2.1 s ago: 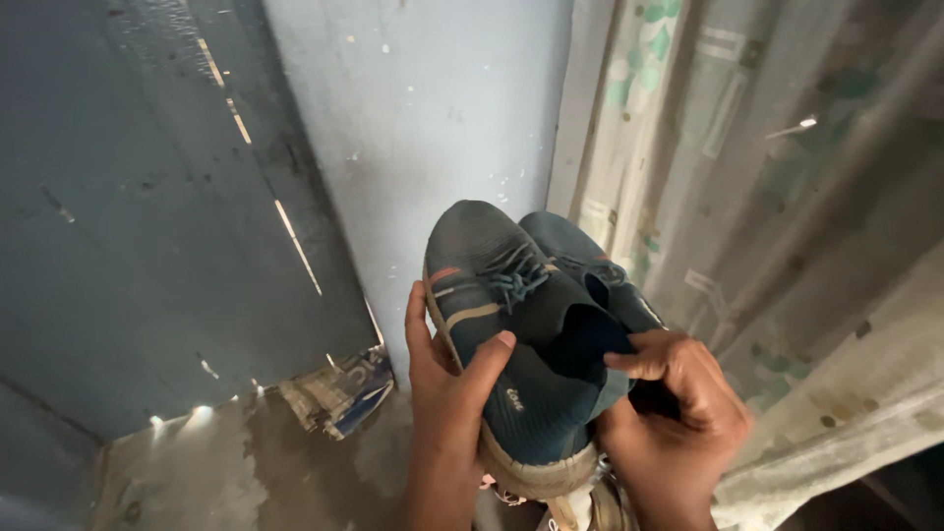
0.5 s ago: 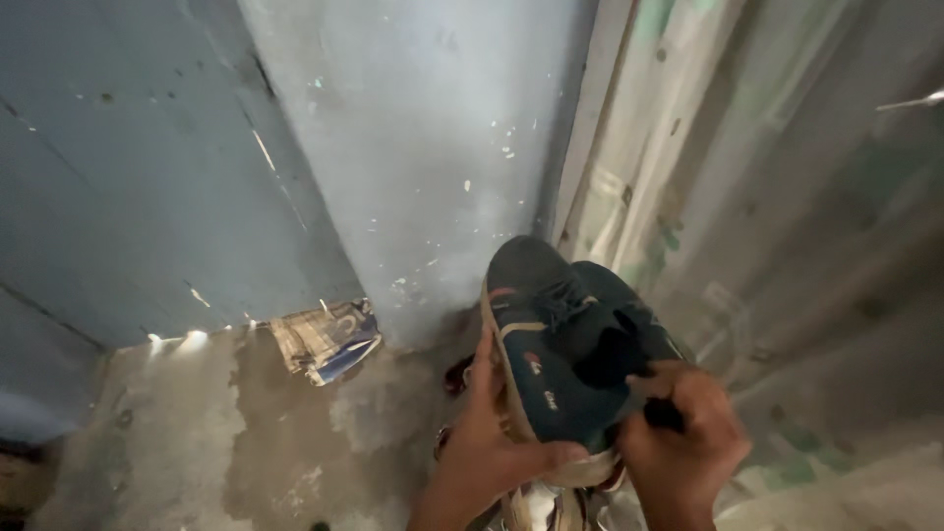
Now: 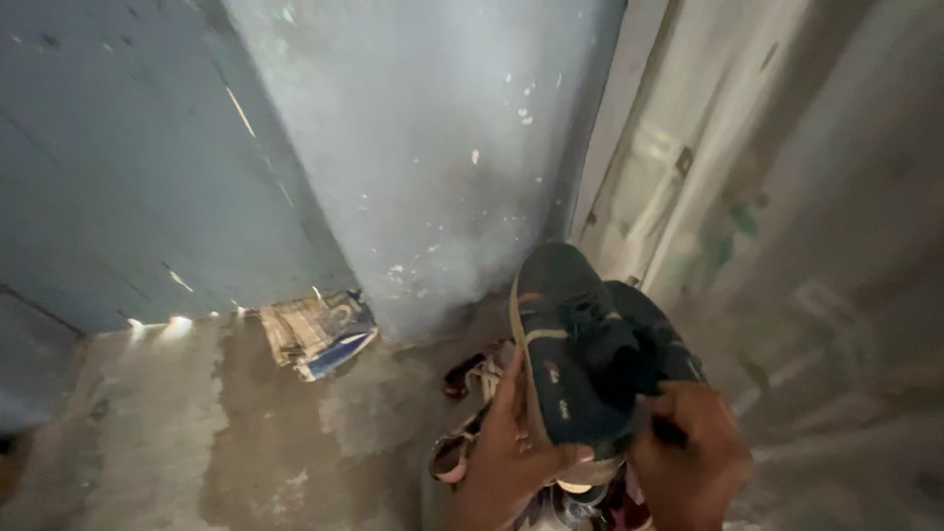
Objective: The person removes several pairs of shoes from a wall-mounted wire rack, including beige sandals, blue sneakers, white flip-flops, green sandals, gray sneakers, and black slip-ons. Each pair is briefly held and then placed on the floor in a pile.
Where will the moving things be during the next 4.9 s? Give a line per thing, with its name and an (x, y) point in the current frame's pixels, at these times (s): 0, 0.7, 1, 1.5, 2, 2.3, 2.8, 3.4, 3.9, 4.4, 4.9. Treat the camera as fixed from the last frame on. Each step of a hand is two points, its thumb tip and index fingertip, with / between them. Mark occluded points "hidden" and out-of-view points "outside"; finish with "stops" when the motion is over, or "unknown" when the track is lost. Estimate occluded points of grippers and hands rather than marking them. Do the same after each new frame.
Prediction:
blue sneaker: (571, 354) (610, 340) (528, 372) (528, 372) (528, 372) hidden hidden hidden hidden hidden hidden
blue sneaker: (656, 347) (677, 343) (677, 354) (677, 354) (677, 354) (677, 354) (677, 354) hidden hidden hidden hidden
left hand: (581, 438)/(524, 350) (606, 410)/(577, 356) (604, 380)/(583, 346) (557, 353)/(520, 285) (466, 470)/(396, 375) outside/(206, 495) unknown
right hand: (647, 408)/(655, 399) (659, 399)/(658, 385) (620, 363)/(629, 346) (582, 326)/(602, 282) (541, 414)/(552, 359) outside/(523, 472) unknown

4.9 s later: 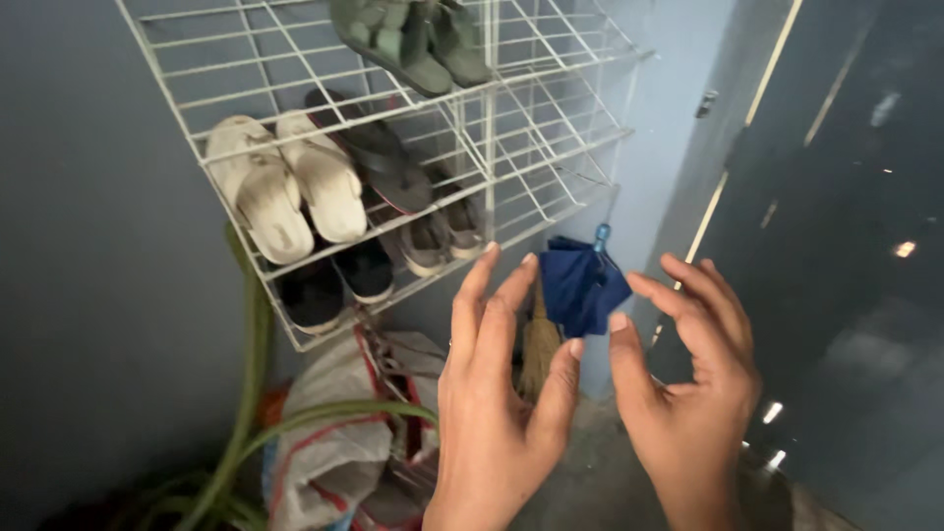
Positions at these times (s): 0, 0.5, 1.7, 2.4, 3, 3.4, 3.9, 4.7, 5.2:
white toe-loop sandal: (258, 189) (258, 189) (258, 189) (243, 170) (248, 179) (254, 194) (252, 216) (353, 231) (529, 267)
white toe-loop sandal: (323, 174) (323, 174) (323, 174) (306, 154) (306, 139) (309, 153) (307, 179) (426, 215) (634, 272)
left hand: (569, 341)/(523, 259) (377, 265)/(336, 194) (325, 182)/(287, 143) (309, 186)/(286, 163) (316, 184)/(291, 165) (321, 197)/(299, 188) (310, 227)/(300, 211) (400, 295)/(408, 249) (575, 373)/(583, 293)
right hand: (622, 324)/(640, 281) (433, 247)/(438, 209) (334, 173)/(336, 143) (322, 190)/(326, 169) (326, 172)/(328, 146) (325, 182)/(329, 157) (312, 212)/(325, 185) (412, 269)/(443, 230) (599, 335)/(655, 291)

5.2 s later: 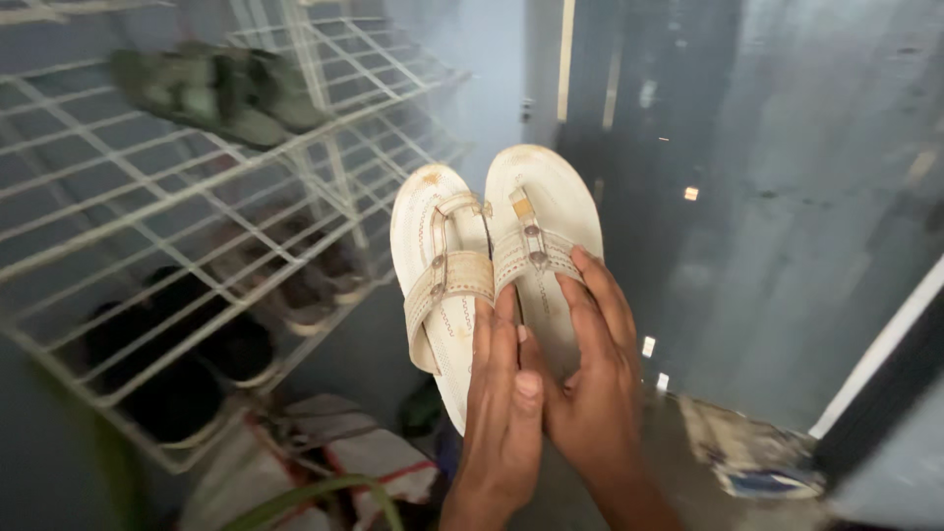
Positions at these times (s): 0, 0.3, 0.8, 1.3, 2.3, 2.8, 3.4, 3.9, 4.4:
white toe-loop sandal: (445, 288) (681, 317) outside outside outside outside outside outside outside
white toe-loop sandal: (543, 263) (772, 291) outside outside outside outside outside outside outside
left hand: (525, 375)/(503, 297) (760, 419)/(698, 320) outside outside outside outside outside outside outside
right hand: (531, 331)/(566, 274) (733, 368)/(779, 309) outside outside outside outside outside outside outside

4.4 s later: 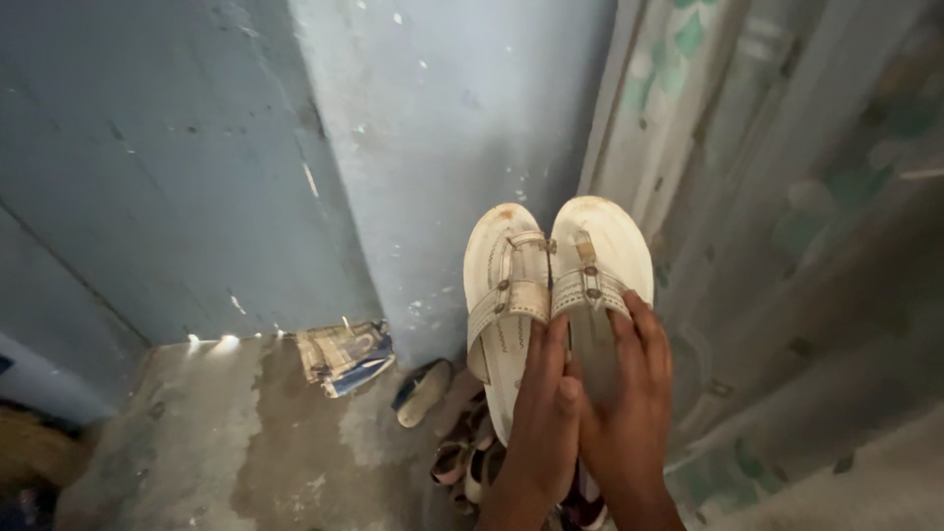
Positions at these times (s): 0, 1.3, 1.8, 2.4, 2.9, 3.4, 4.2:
white toe-loop sandal: (509, 310) (579, 383) (577, 387) (586, 393) stops
white toe-loop sandal: (600, 299) (635, 376) stops
left hand: (565, 383)/(557, 319) (608, 401)/(619, 394) (615, 405)/(618, 403) (577, 380)/(564, 347) (544, 389)/(509, 326) outside/(365, 449) unknown
right hand: (571, 360)/(614, 316) (611, 406)/(623, 386) (621, 423)/(631, 403) (585, 383)/(612, 351) (572, 383)/(597, 339) (555, 451)/(587, 381) outside

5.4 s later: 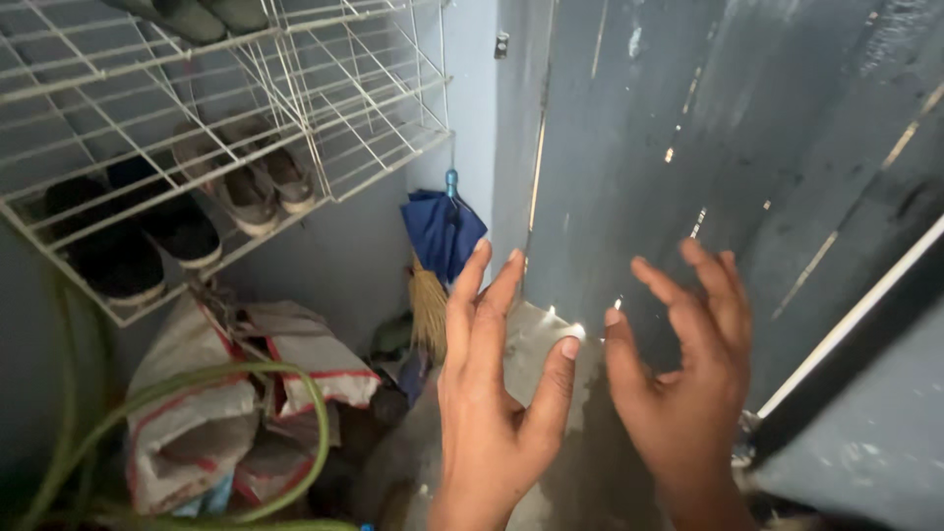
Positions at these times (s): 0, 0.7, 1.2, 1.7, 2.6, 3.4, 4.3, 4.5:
green strapped sandal: (174, 15) (174, 15) (174, 15) (174, 15) (174, 15) (173, 4) outside (188, 34)
green strapped sandal: (236, 12) (236, 12) (236, 12) (236, 12) (236, 12) (239, 3) (252, 21) (258, 42)
left hand: (568, 343)/(515, 256) (422, 197)/(384, 148) (326, 123)/(294, 81) (304, 103)/(271, 64) (243, 58)/(195, 22) (219, 27)/(138, 4) (199, 36)/(141, 7) (217, 70)/(169, 50)
right hand: (618, 320)/(641, 273) (448, 201)/(457, 161) (343, 127)/(345, 92) (310, 104)/(313, 74) (254, 65)/(254, 30) (254, 49)/(271, 27) (265, 49)/(271, 55) (277, 70)/(272, 72)

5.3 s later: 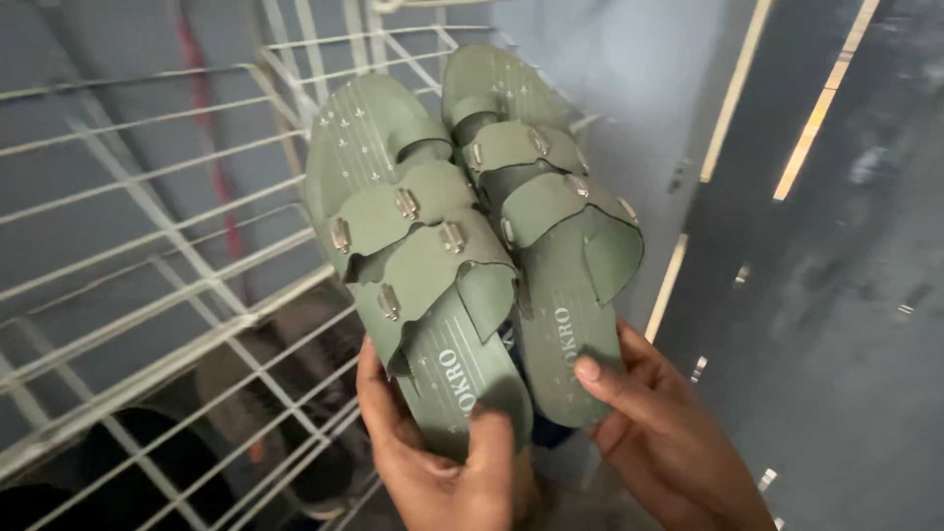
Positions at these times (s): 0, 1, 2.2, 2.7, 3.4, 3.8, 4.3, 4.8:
green strapped sandal: (416, 265) outside outside hidden hidden hidden hidden hidden
green strapped sandal: (549, 229) outside outside hidden hidden hidden hidden hidden
left hand: (485, 401)/(382, 320) outside outside outside unknown
right hand: (587, 361)/(560, 311) outside outside unknown

